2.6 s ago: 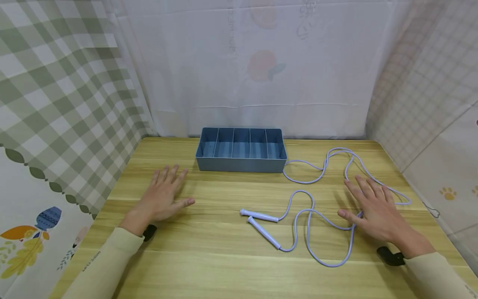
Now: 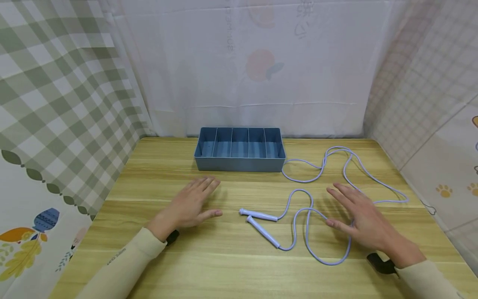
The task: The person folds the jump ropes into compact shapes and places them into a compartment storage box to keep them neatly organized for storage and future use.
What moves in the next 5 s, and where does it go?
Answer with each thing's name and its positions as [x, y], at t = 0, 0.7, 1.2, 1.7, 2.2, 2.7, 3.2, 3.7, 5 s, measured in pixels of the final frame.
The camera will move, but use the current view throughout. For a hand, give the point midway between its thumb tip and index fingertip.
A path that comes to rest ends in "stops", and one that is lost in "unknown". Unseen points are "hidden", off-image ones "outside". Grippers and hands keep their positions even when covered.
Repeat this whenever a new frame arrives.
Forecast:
left hand: [224, 197] [234, 200] [243, 203] [249, 206] [254, 208] [254, 212] [254, 214] [252, 205] [250, 200]
right hand: [334, 206] [330, 211] [328, 213] [327, 213] [327, 213] [328, 214] [328, 214] [326, 215] [315, 219]

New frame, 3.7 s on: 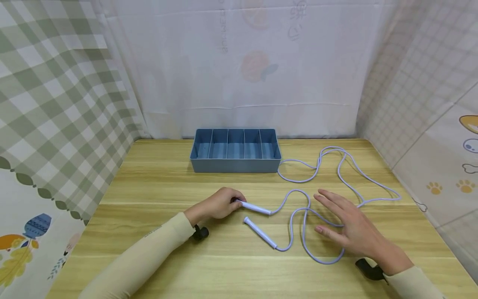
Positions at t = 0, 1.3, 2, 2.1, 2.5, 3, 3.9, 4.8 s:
right hand: [322, 214] [311, 219] [296, 230] [294, 230] [287, 232] [281, 236] [272, 239] [270, 246]

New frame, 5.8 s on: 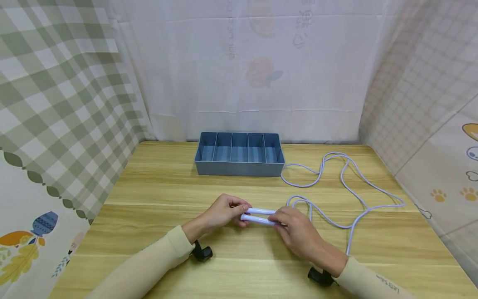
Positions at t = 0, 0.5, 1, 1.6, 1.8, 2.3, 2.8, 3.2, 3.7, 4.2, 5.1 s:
lavender jump rope: [309, 204] [310, 204] [309, 204] [310, 205] [311, 206] [287, 214] [283, 196] [281, 194] [280, 190] [281, 181] [264, 194]
left hand: [255, 211] [258, 214] [261, 218] [256, 210] [256, 210] [253, 208] [251, 214] [249, 221] [247, 210] [241, 195] [254, 205]
right hand: [276, 225] [276, 225] [275, 223] [276, 215] [279, 214] [287, 220] [294, 197] [291, 195] [291, 196] [298, 192] [268, 218]

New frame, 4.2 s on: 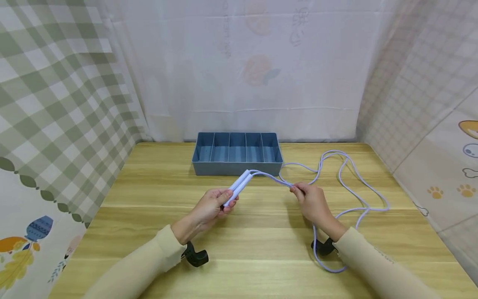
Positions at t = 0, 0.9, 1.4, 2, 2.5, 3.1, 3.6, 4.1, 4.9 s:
lavender jump rope: [279, 181] [263, 195] [261, 214] [268, 220] [264, 215] [258, 187] [253, 185] [260, 204] [270, 204]
left hand: [240, 195] [252, 206] [254, 215] [260, 225] [256, 220] [252, 195] [248, 194] [255, 209] [262, 211]
right hand: [296, 191] [267, 218] [264, 209] [261, 209] [276, 196] [271, 207] [265, 219] [273, 193] [264, 195]

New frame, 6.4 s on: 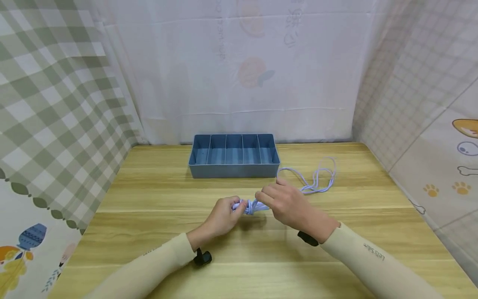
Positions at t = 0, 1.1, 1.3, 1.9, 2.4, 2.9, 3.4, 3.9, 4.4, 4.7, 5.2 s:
lavender jump rope: [254, 206] [254, 192] [253, 188] [246, 183] [246, 201] [260, 216] [264, 216] [258, 196] [246, 184] [245, 185] [250, 208]
left hand: [249, 209] [249, 194] [248, 190] [243, 185] [249, 200] [254, 214] [256, 217] [252, 203] [241, 189] [237, 188] [243, 206]
right hand: [270, 195] [255, 202] [254, 204] [255, 219] [260, 206] [264, 200] [263, 205] [264, 204] [259, 214] [258, 220] [265, 206]

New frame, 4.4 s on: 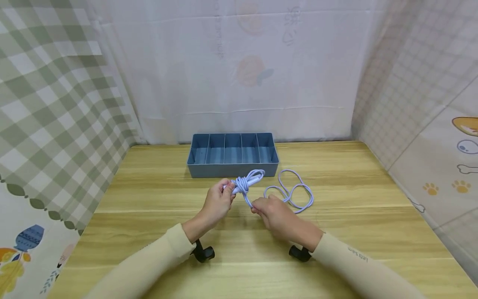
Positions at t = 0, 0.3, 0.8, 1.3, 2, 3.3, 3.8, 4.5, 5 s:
lavender jump rope: [245, 184] [243, 185] [249, 208] [256, 212] [240, 185] [258, 225] [255, 207] [238, 188] [240, 197]
left hand: [240, 189] [236, 188] [242, 206] [249, 212] [233, 188] [251, 223] [246, 209] [229, 189] [233, 198]
right hand: [258, 214] [257, 220] [264, 206] [260, 192] [256, 207] [257, 206] [258, 198] [254, 217] [255, 211]

